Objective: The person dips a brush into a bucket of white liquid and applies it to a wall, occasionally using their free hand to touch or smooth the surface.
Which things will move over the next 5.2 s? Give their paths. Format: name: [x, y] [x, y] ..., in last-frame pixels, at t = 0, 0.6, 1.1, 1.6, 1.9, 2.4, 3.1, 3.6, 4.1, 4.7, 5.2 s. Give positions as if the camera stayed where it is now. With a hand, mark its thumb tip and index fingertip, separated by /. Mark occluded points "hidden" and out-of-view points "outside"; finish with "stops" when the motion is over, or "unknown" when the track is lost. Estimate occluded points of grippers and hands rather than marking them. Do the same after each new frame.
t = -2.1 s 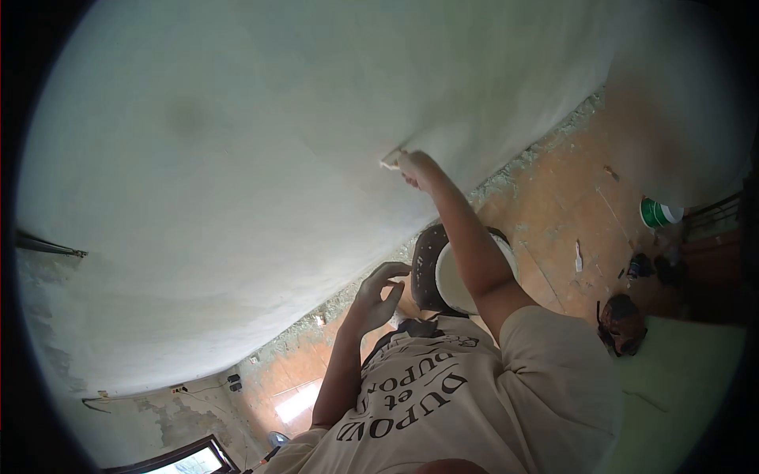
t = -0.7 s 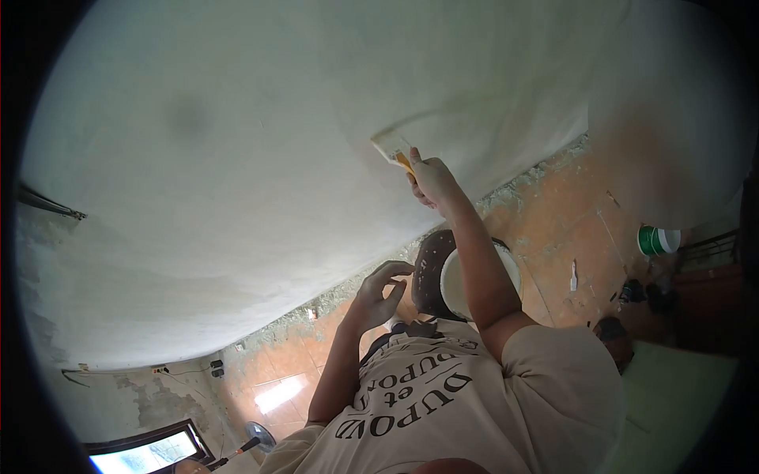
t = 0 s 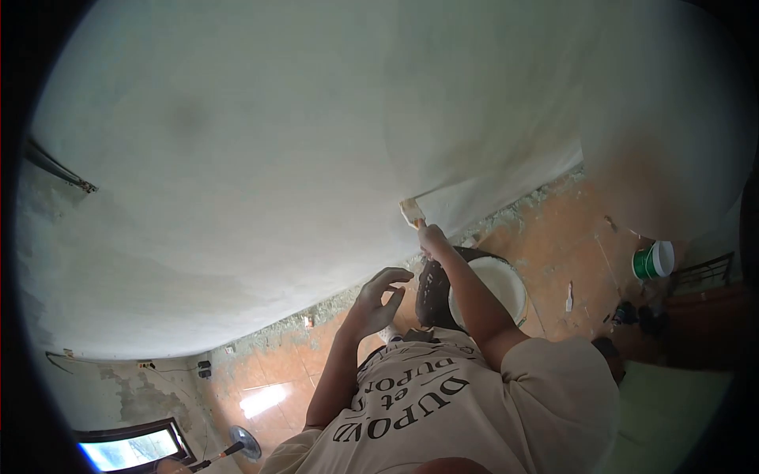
paintbrush with yellow handle: [417, 220] [437, 67] [427, 113] [441, 97] [453, 37] [442, 232] [478, 302] [480, 298] [486, 291] [479, 289] [470, 295]
left hand: [402, 288]/[411, 276] [388, 268]/[400, 256] [375, 282]/[389, 268] [389, 287]/[402, 274] [396, 288]/[411, 275] [427, 286]/[439, 271] [438, 325]/[442, 312] [455, 348]/[458, 334] [465, 353]/[470, 342] [468, 345]/[472, 334] [463, 343]/[467, 332]
right hand: [419, 217]/[420, 240] [453, 73]/[446, 105] [427, 139]/[443, 117] [454, 111]/[455, 106] [458, 65]/[459, 53] [444, 238]/[449, 237] [478, 300]/[475, 305] [479, 297]/[478, 300] [485, 297]/[484, 299] [474, 295]/[474, 297] [467, 297]/[470, 297]

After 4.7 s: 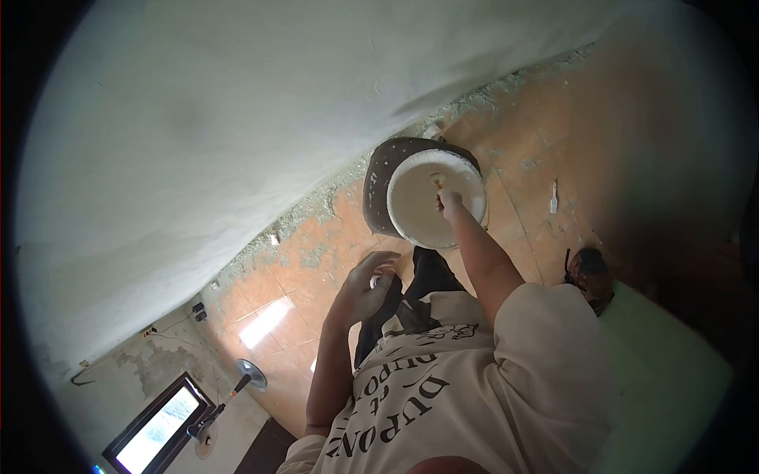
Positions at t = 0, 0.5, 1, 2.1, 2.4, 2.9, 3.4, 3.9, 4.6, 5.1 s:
paintbrush with yellow handle: [439, 186] [421, 195] [416, 200] [405, 198] [376, 145] hidden hidden hidden hidden hidden
left hand: [390, 273]/[397, 258] [384, 271]/[390, 255] [385, 267]/[391, 250] [378, 254]/[386, 234] [333, 226]/[343, 202] unknown
right hand: [434, 193]/[434, 195] [418, 198]/[422, 198] [412, 203]/[416, 205] [432, 222]/[426, 212] [393, 191]/[381, 169] unknown

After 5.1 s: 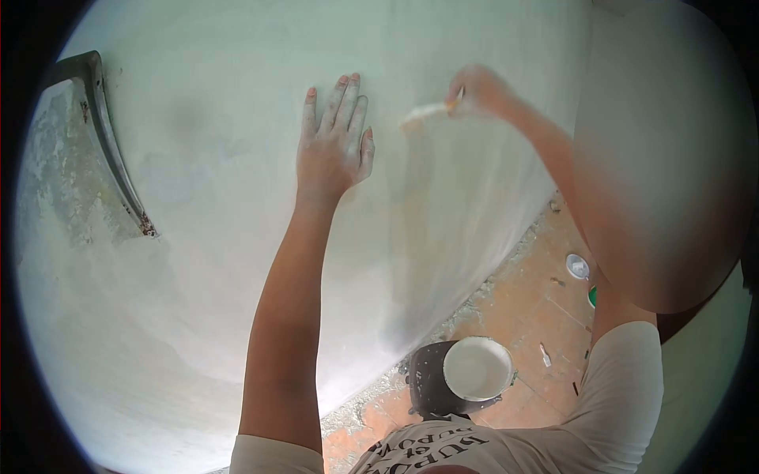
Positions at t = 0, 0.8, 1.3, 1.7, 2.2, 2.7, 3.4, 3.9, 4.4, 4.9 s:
paintbrush with yellow handle: [439, 109] [433, 37] [444, 37] outside [456, 96] [447, 110] [433, 132] [420, 162] [408, 187] [413, 161]
left hand: [363, 128]/[360, 99] [365, 72]/[368, 37] [367, 71]/[366, 39] [376, 80]/[374, 47] [381, 88]/[384, 50] [376, 83]/[378, 46] [371, 82]/[370, 47] [373, 79]/[372, 47] [404, 262]/[393, 241] [435, 319]/[431, 305]
right hand: [454, 112]/[454, 102] [452, 52]/[448, 49] [461, 42]/[461, 30] outside [474, 100]/[475, 96] outside [453, 132]/[453, 128] outside [416, 209]/[414, 197] [433, 154]/[428, 152]

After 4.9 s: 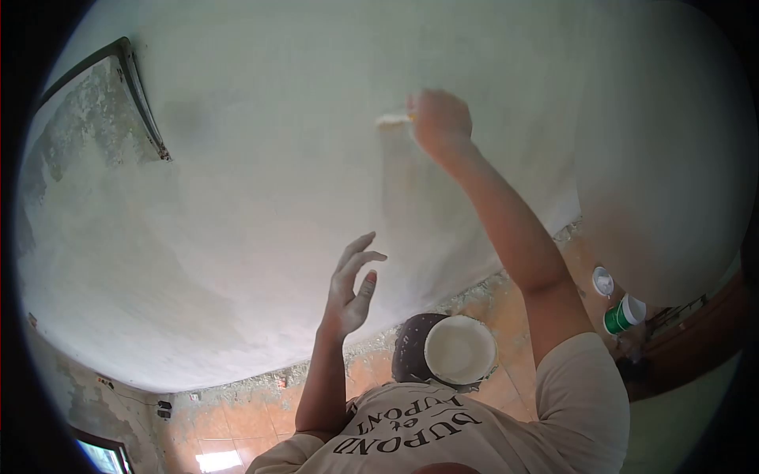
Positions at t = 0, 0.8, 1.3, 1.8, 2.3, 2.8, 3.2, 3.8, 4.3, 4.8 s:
paintbrush with yellow handle: [402, 118] [399, 206] [420, 136] [392, 217] [409, 260] [380, 155] [386, 215] [392, 148] [386, 242] [395, 152]
left hand: [378, 271]/[382, 258] [398, 296]/[399, 276] [405, 291]/[409, 272] [388, 268]/[402, 263] [421, 284]/[427, 280] [386, 168]/[396, 177] [390, 221]/[397, 227] [395, 160]/[405, 173] [390, 247]/[397, 255] [394, 154]/[408, 167]
right hand: [423, 114]/[420, 112] [403, 208]/[397, 228] [424, 123]/[420, 143] [400, 230]/[391, 242] [423, 270]/[406, 281] [456, 265]/[432, 282] [453, 279]/[434, 293] [450, 291]/[435, 308] [454, 299]/[442, 315] [460, 296]/[448, 311]

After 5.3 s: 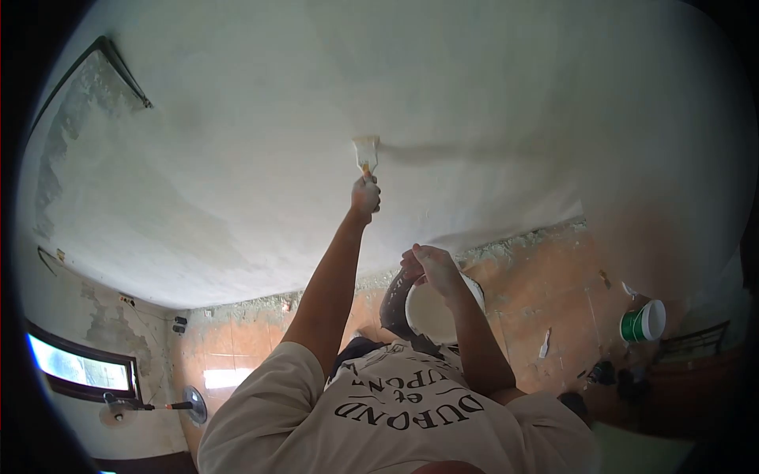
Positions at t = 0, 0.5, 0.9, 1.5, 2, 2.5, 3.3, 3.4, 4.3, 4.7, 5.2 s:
paintbrush with yellow handle: [366, 166] [375, 215] [383, 213] [367, 90] [384, 171] [365, 60] [358, 48] [357, 77] [330, 4] outside outside
left hand: [367, 170]/[377, 182] [377, 221]/[392, 230] [383, 217]/[397, 226] [310, 157]/[329, 158] [301, 129]/[324, 133] [266, 134]/[293, 128] [230, 47]/[237, 38] [233, 48]/[238, 40] [244, 46]/[250, 30] [236, 17]/outside [242, 8]/outside
right hand: [415, 245]/[405, 258] [391, 243]/[379, 256] [396, 224]/[382, 232] [373, 95]/[366, 114] [389, 174]/[381, 194] [375, 55]/[368, 74] [362, 74]/[368, 76] [368, 94]/[370, 86] [336, 24]/[336, 14] outside unknown

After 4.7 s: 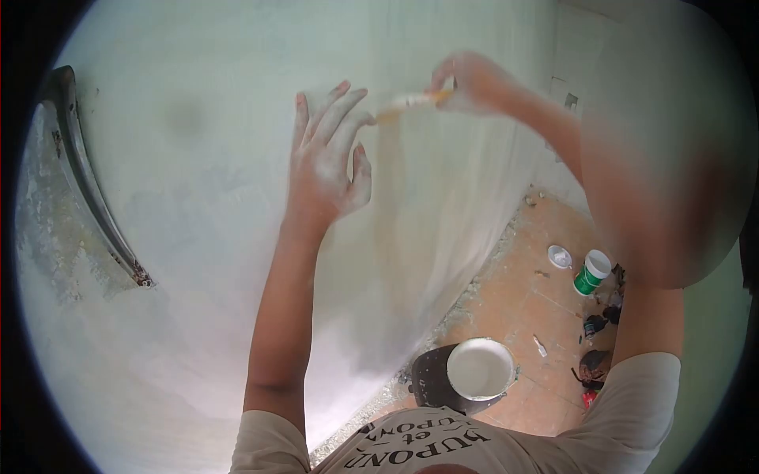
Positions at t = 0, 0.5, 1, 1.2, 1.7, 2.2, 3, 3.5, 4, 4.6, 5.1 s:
paintbrush with yellow handle: [423, 100] [429, 89] [434, 78] outside outside [438, 77] outside [420, 29] [423, 93] [424, 160] [421, 170]
left hand: [350, 147]/[366, 126] [343, 135]/[354, 113] [347, 133]/[356, 109] [347, 134]/[358, 114] [345, 136]/[356, 118] [354, 116]/[361, 100] [353, 126]/[359, 113] [376, 107]/[379, 96] [484, 145]/[467, 131] [524, 269]/[515, 261] [517, 336]/[511, 332]
right hand: [443, 100]/[438, 89] outside [456, 82]/[454, 65] outside outside [462, 79]/[462, 65] outside [441, 34]/[442, 21] outside [435, 179]/[433, 180] [435, 156]/[432, 158]

